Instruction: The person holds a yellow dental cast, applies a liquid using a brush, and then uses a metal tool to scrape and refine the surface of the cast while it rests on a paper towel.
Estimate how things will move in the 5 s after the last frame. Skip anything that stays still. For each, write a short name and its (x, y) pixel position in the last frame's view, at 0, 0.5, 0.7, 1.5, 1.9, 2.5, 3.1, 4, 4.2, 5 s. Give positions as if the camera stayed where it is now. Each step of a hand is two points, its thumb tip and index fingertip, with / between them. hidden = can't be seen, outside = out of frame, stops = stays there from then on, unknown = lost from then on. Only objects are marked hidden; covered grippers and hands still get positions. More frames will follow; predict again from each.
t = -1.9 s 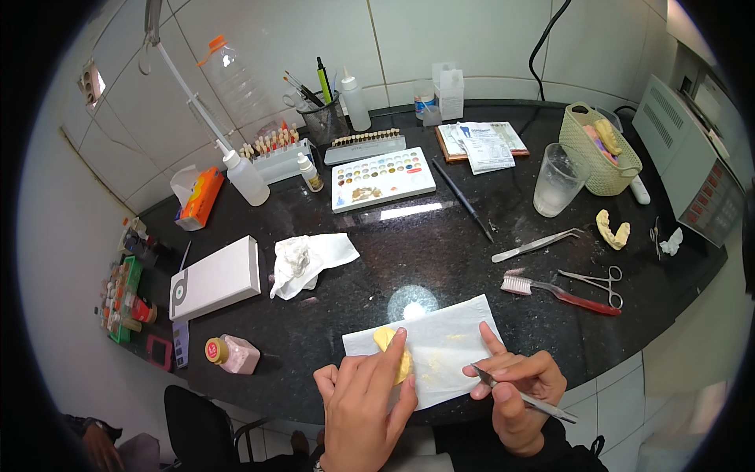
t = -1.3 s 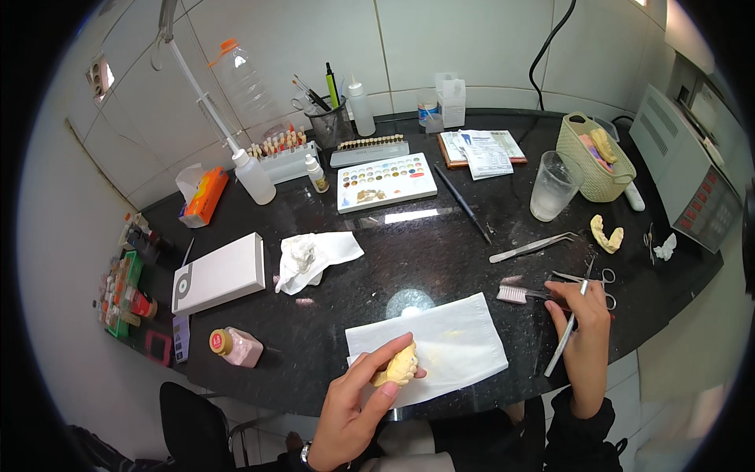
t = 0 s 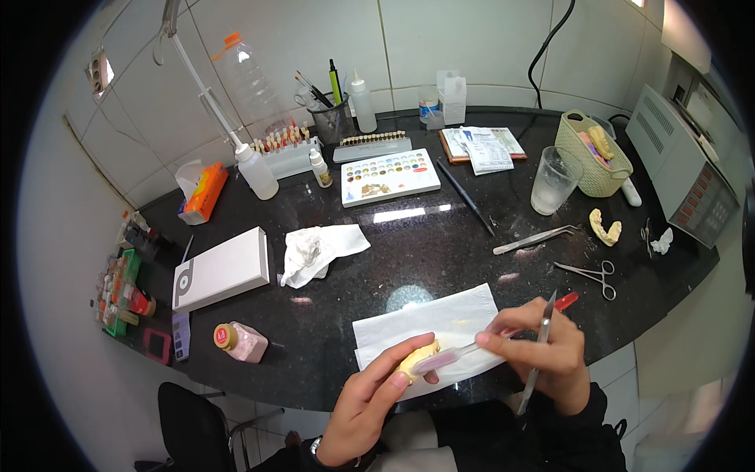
yellow dental cast: (418, 360) (404, 360) (394, 360) (315, 351) (330, 348) (372, 363) (413, 377) (424, 377) (426, 378) (419, 384)
metal scalpel: (540, 349) (563, 342) (578, 330) (590, 319) (616, 326) (617, 326) (611, 324) (520, 423) (508, 427) (499, 438)
red-handled toothbrush: (495, 337) (524, 319) (544, 299) (564, 292) stops
left hand: (406, 373)/(424, 338) (393, 377)/(404, 335) (377, 380)/(392, 335) (297, 370)/(309, 342) (303, 366)/(316, 331) (332, 382)/(358, 346) (380, 392)/(397, 357) (409, 402)/(407, 357) (418, 408)/(418, 357) (409, 407)/(410, 364)
right hand: (504, 346)/(487, 330) (521, 328)/(518, 310) (545, 308)/(547, 289) (573, 289)/(578, 269) (605, 287)/(621, 258) (608, 286)/(620, 256) (604, 284)/(611, 255) (478, 420)/(482, 410) (463, 419)/(473, 414) (447, 416)/(461, 420)

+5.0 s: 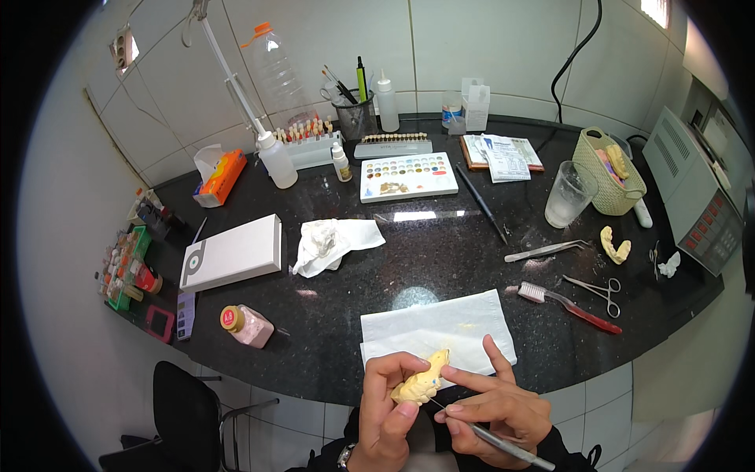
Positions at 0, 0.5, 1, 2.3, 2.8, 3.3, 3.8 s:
yellow dental cast: (421, 381) (422, 384) (425, 383) (415, 373) (424, 372) (426, 369) (421, 364)
metal scalpel: (494, 439) (502, 428) (502, 423) (500, 408) (503, 409) (506, 406) (499, 398)
left hand: (409, 402)/(413, 361) (412, 407)/(409, 369) (418, 407)/(412, 372) (410, 392)/(409, 363) (412, 384)/(412, 358) (415, 383)/(413, 356) (419, 378)/(415, 353)
right hand: (446, 414)/(459, 418) (448, 412)/(456, 409) (452, 412)/(455, 406) (446, 401)/(451, 396) (455, 395)/(456, 390) (456, 393)/(458, 388) (451, 389)/(451, 385)

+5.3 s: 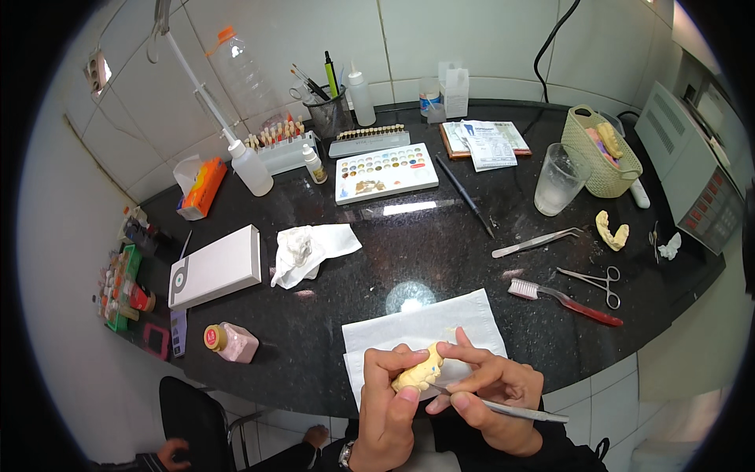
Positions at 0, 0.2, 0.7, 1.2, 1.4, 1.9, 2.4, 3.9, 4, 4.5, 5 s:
yellow dental cast: (420, 372) (420, 371) (421, 365) (421, 366) (421, 367) (421, 367) (418, 367) (400, 356) (395, 353) (400, 360) (408, 366)
metal scalpel: (500, 408) (497, 410) (499, 399) (495, 407) (498, 403) (507, 410) (506, 405) (536, 369) (527, 375) (547, 369) (575, 316)
red-handled toothbrush: (565, 300) (565, 300) (565, 300) (565, 300) (565, 300) (565, 300) (565, 300) (494, 341) (491, 347) (512, 338) (569, 289)
left hand: (412, 388)/(414, 355) (414, 385)/(411, 354) (412, 380)/(413, 348) (408, 383)/(415, 349) (416, 385)/(414, 348) (417, 386)/(416, 351) (420, 387)/(415, 353) (393, 375)/(399, 339) (388, 374)/(392, 337) (385, 382)/(393, 343) (382, 382)/(394, 345)
right hand: (454, 396)/(451, 392) (453, 398)/(452, 393) (456, 391)/(454, 381) (455, 395)/(453, 388) (456, 390)/(457, 381) (457, 400)/(461, 393) (453, 398)/(457, 387) (490, 364)/(466, 342) (486, 369)/(460, 349) (507, 356)/(490, 336) (565, 289)/(565, 272)

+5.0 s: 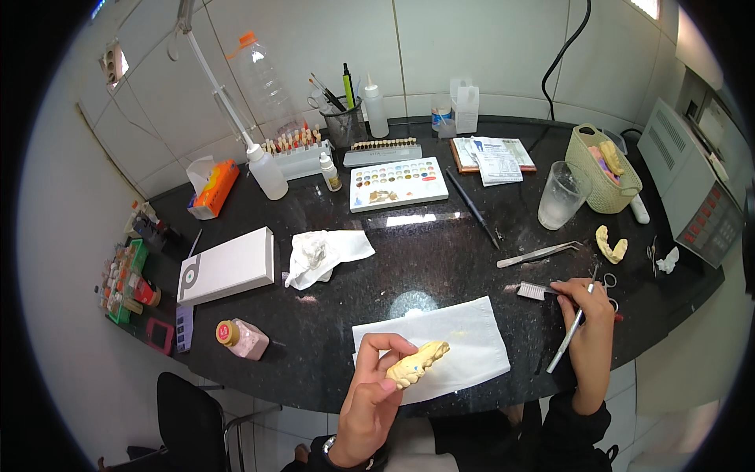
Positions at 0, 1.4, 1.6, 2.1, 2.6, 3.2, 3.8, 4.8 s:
yellow dental cast: (416, 365) (420, 378) (422, 383) (423, 390) (427, 395) (422, 392) (424, 387) (430, 393)
metal scalpel: (574, 323) (493, 431) (500, 430) (503, 431) (514, 416) (500, 410) stops
left hand: (392, 379)/(403, 345) (430, 407)/(412, 343) (436, 415)/(405, 344) (442, 415)/(399, 350) (450, 416)/(398, 360) (441, 406)/(413, 377) (421, 408)/(405, 373) (377, 375)/(424, 366)
right hand: (565, 298)/(566, 282) (460, 412)/(473, 400) (466, 413)/(478, 401) (467, 413)/(476, 402) (486, 401)/(488, 387) (433, 415)/(453, 393) (434, 416)/(462, 394) (438, 413)/(451, 387)

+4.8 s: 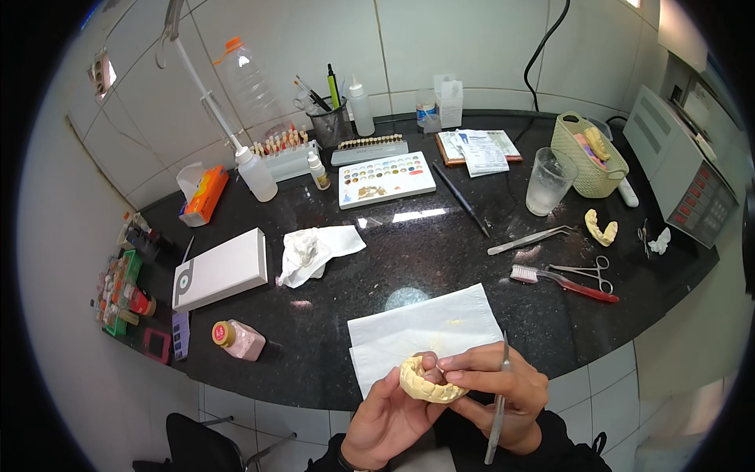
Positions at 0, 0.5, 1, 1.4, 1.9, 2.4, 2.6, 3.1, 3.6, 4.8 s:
yellow dental cast: (428, 382) (429, 398) (429, 397) (431, 397) (433, 394) (437, 399) (435, 401) (442, 398) (443, 392) (411, 361)
metal scalpel: (500, 399) (499, 408) (496, 408) (497, 404) (499, 404) (506, 401) (501, 400) (507, 401) (506, 399) (527, 374)
left hand: (375, 368)/(421, 356) (417, 412)/(420, 377) (415, 403)/(422, 377) (417, 405)/(424, 384) (426, 410)/(425, 385) (423, 415)/(416, 380) (421, 416)/(406, 379) (456, 423)/(402, 358) (453, 412)/(440, 385) (418, 375)/(403, 355)
right hand: (438, 402)/(449, 373) (436, 407)/(450, 388) (438, 407)/(448, 388) (436, 406)/(451, 388) (441, 396)/(454, 374) (448, 399)/(462, 373) (442, 401)/(457, 375) (440, 397)/(464, 369) (441, 401)/(467, 374) (492, 351)/(498, 341)

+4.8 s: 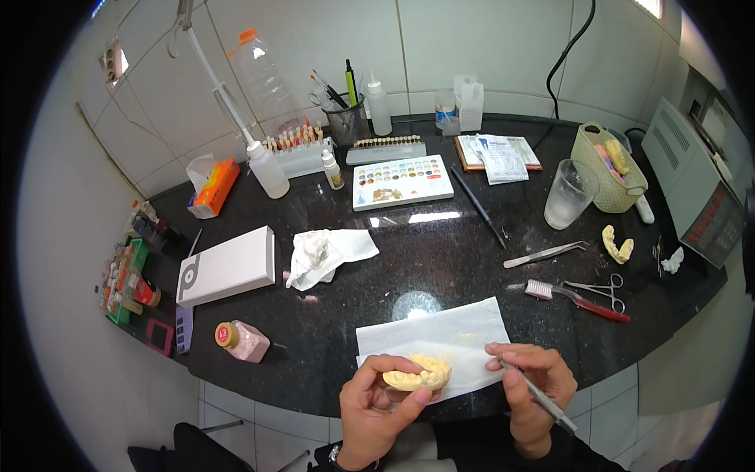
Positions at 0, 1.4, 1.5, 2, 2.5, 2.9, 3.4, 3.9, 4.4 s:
metal scalpel: (536, 394) (476, 422) (478, 423) (467, 422) (475, 418) stops
right hand: (502, 369)/(510, 359) (437, 404)/(447, 392) (442, 404)/(449, 393) (432, 398)/(443, 384) (445, 394)/(451, 386) (442, 398)/(449, 387) (441, 392)/(449, 383) (432, 394)/(445, 383) (437, 399)/(450, 388)

